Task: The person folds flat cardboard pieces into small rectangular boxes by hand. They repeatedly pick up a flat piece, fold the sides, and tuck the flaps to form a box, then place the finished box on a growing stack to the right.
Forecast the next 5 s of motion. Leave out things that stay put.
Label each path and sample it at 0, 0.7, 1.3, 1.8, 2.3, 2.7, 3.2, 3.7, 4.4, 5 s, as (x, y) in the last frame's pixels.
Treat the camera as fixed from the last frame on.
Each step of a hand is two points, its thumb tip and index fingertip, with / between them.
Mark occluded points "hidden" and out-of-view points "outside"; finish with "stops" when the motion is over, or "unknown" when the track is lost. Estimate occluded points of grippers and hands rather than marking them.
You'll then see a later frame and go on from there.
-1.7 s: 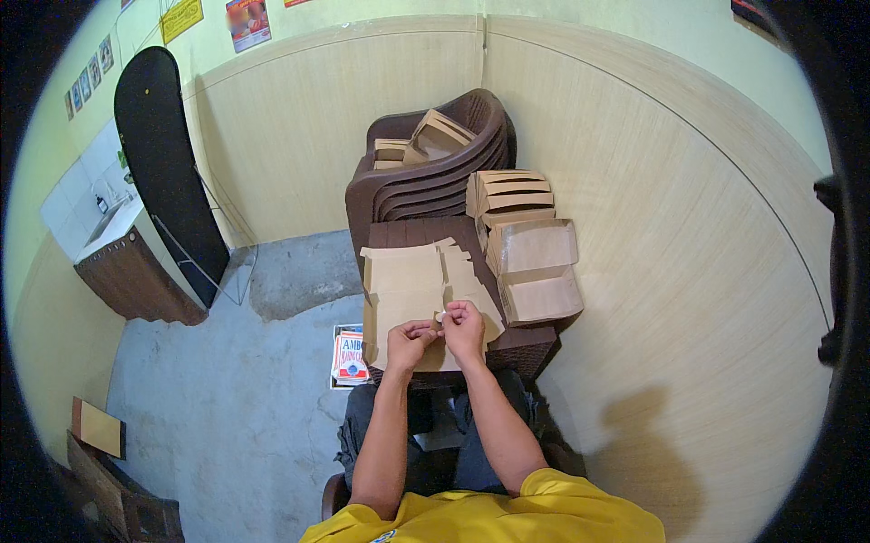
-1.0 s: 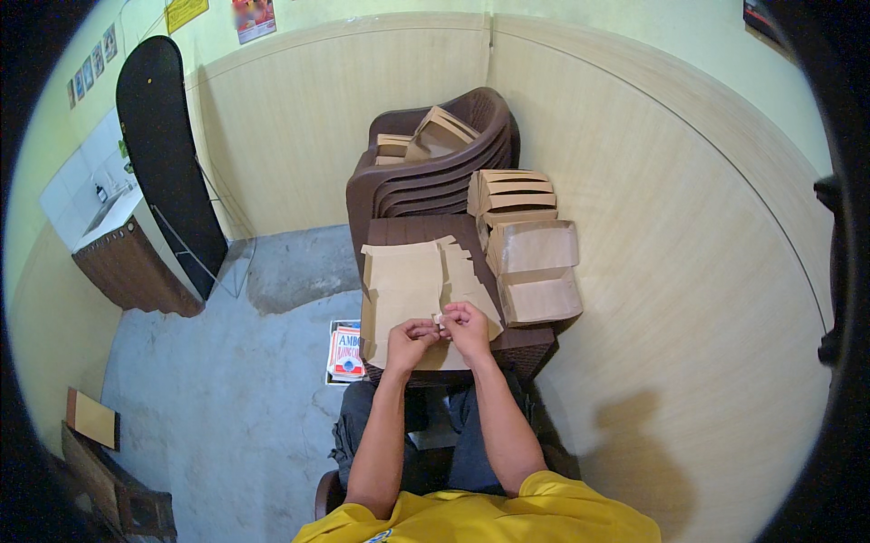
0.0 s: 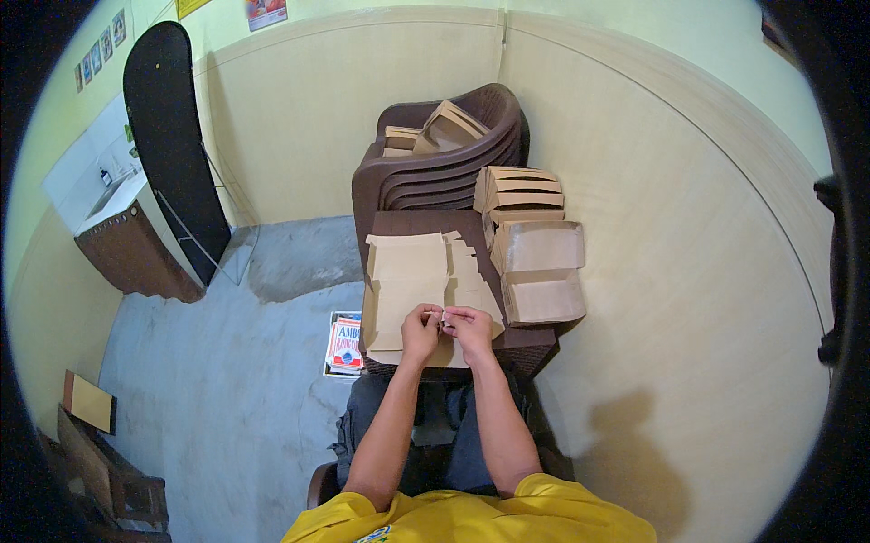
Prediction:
kraft cardboard clamshell box: (406, 282) (414, 277) (409, 255) (406, 245) (398, 291) (384, 342) (383, 346) (385, 345) (387, 346) (391, 348)
left hand: (437, 312)/(440, 311) (442, 313)/(442, 309) (395, 321)/(390, 289) (429, 304)/(429, 273) (451, 312)/(448, 283) (448, 280)/(437, 282) (435, 302)/(435, 304) (429, 302)/(432, 303) (433, 308)/(434, 300) (442, 321)/(432, 311)
right hand: (443, 314)/(445, 308) (445, 321)/(446, 312) (446, 309)/(452, 288) (450, 306)/(456, 288) (454, 295)/(460, 299) (449, 297)/(456, 291) (442, 300)/(453, 294) (441, 301)/(449, 295) (439, 307)/(443, 302) (447, 309)/(449, 297)

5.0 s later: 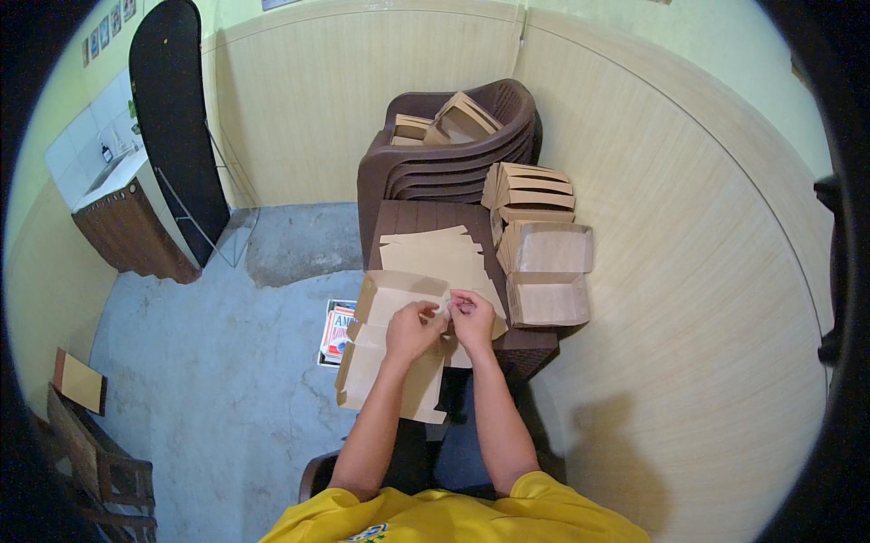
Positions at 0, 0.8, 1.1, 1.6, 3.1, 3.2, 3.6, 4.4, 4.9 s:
kraft cardboard clamshell box: (390, 342) (387, 337) (384, 328) (381, 335) (381, 324) (377, 316) (418, 297) (377, 310) (391, 306)
left hand: (444, 317)/(434, 306) (438, 341)/(436, 322) (419, 331)/(408, 316) (426, 324)/(424, 308) (437, 330)/(434, 321) (434, 334)/(435, 323) (423, 352)/(428, 352) (437, 320)/(433, 304) (456, 350)/(444, 305)
right hand: (449, 305)/(452, 294) (440, 315)/(441, 314) (441, 312)/(442, 305) (432, 319)/(436, 303) (440, 319)/(445, 301) (445, 315)/(447, 301) (461, 295)/(490, 262) (444, 311)/(447, 298) (444, 306)/(445, 298)

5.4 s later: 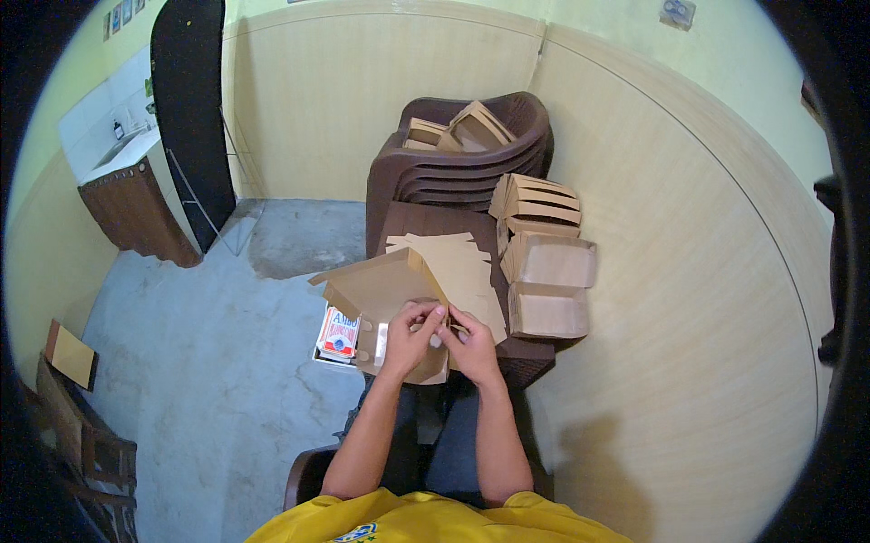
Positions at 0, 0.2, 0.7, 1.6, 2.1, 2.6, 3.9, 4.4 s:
kraft cardboard clamshell box: (389, 307) (388, 308) (389, 323) (387, 330) (383, 333) (382, 333) (385, 331) (397, 308)
left hand: (439, 310)/(440, 311) (446, 319)/(441, 313) (433, 316)/(428, 308) (432, 325)/(430, 318) (412, 321)/(417, 315) (416, 328)/(417, 318) (433, 332)/(431, 322) (413, 301)/(416, 305)
right hand: (438, 326)/(442, 307) (435, 337)/(442, 309) (445, 325)/(454, 309) (443, 322)/(451, 315) (442, 324)/(448, 318) (440, 324)/(446, 318) (442, 326)/(453, 307) (446, 322)/(444, 290)

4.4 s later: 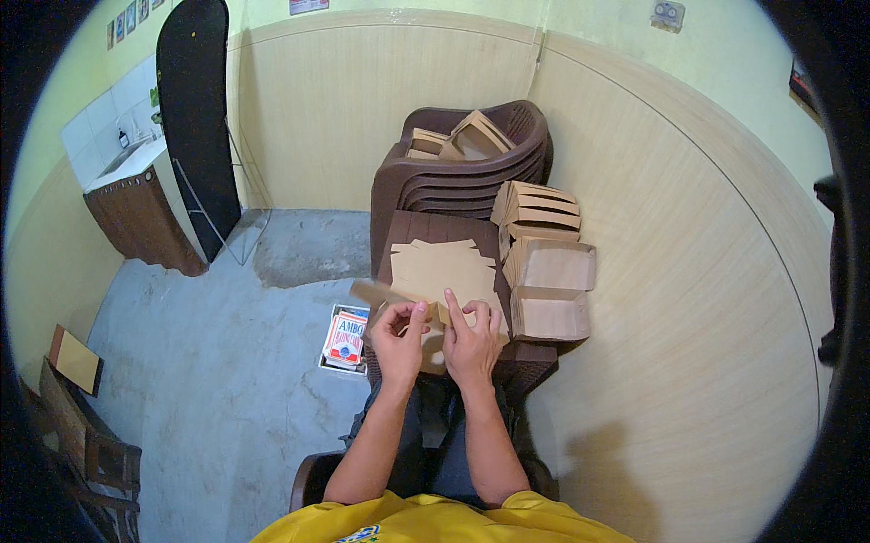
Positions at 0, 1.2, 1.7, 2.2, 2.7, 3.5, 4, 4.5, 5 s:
kraft cardboard clamshell box: (402, 312) (379, 336) (380, 344) (383, 351) (385, 355) (387, 357) (425, 311) (421, 297) (422, 297)
left hand: (418, 305)/(421, 309) (430, 318)/(430, 321) (425, 325)/(425, 324) (428, 325)/(430, 327) (428, 324)/(431, 328) (427, 329)/(426, 325) (430, 377)/(432, 372) (477, 328)/(470, 312) (468, 332)/(472, 320)
right hand: (450, 326)/(448, 294) (444, 322)/(445, 317) (435, 325)/(435, 321) (436, 329)/(438, 326) (437, 328)/(439, 324) (426, 345)/(430, 313) (483, 312)/(495, 293) (472, 328)/(478, 320) (471, 339)/(475, 328)

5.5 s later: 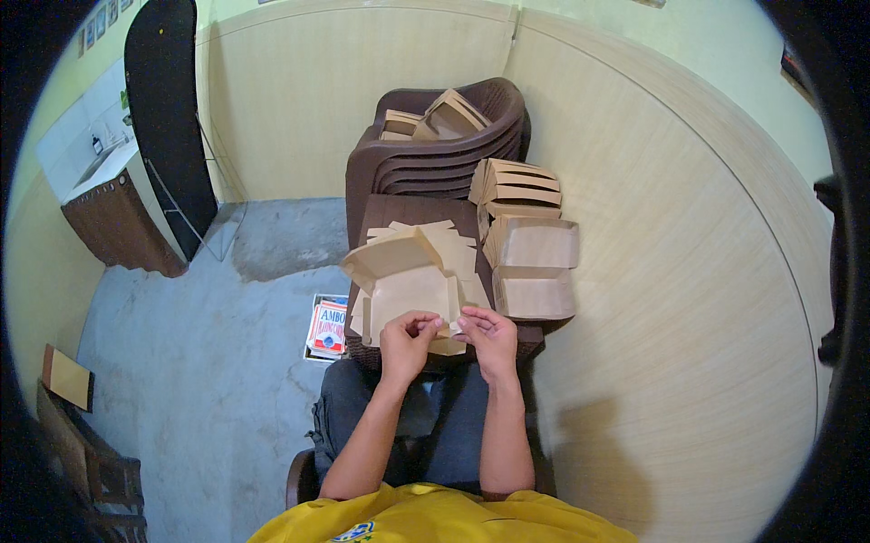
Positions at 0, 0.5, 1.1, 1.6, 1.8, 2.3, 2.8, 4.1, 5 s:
kraft cardboard clamshell box: (402, 282) (396, 287) (395, 287) (384, 291) (374, 302) (416, 292) (414, 299) (471, 311) (544, 255)
left hand: (438, 322)/(436, 316) (438, 324)/(439, 313) (438, 327)/(437, 314) (439, 328)/(433, 313) (437, 325)/(431, 315) (410, 354)/(417, 342) (368, 320)/(343, 293) (427, 372)/(406, 306) (499, 225)/(512, 196)
right hand: (459, 318)/(459, 311) (454, 324)/(457, 315) (453, 325)/(457, 317) (440, 330)/(444, 321) (436, 326)/(439, 318) (473, 316)/(474, 278) (464, 330)/(471, 294) (490, 313)/(483, 317) (504, 316)/(507, 310)

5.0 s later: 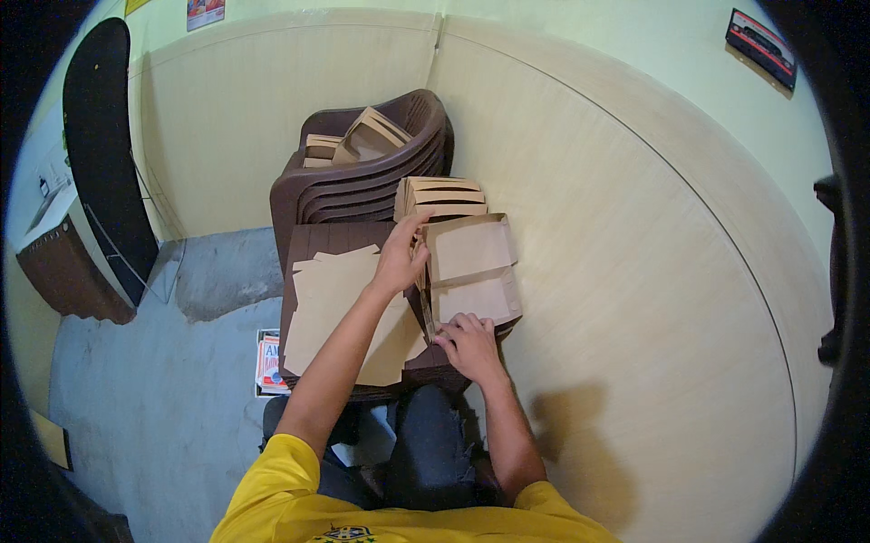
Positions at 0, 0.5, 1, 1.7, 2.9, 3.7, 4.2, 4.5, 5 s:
flat cardboard box blank: (340, 312) (340, 312) (331, 320) (321, 316) (312, 320) (287, 338) (287, 331) stops
stack of flat cardboard blanks: (340, 312) (340, 312) (337, 321) (340, 315) (340, 275) stops
left hand: (422, 246)/(431, 214) (399, 311)/(385, 270) (341, 387)/(299, 347) (336, 374)/(308, 365) (323, 365)/(314, 359) (358, 345)/(350, 322) (350, 335)/(347, 313) (348, 333)/(340, 310) (345, 332)/(338, 309)
right hand: (439, 338)/(442, 331) (440, 338)/(448, 332) (374, 348)/(390, 317) (386, 313)/(403, 289) (384, 366)/(378, 343) (366, 315)/(381, 297) (358, 305)/(377, 304) (363, 328)/(381, 332) (357, 285)/(370, 292)

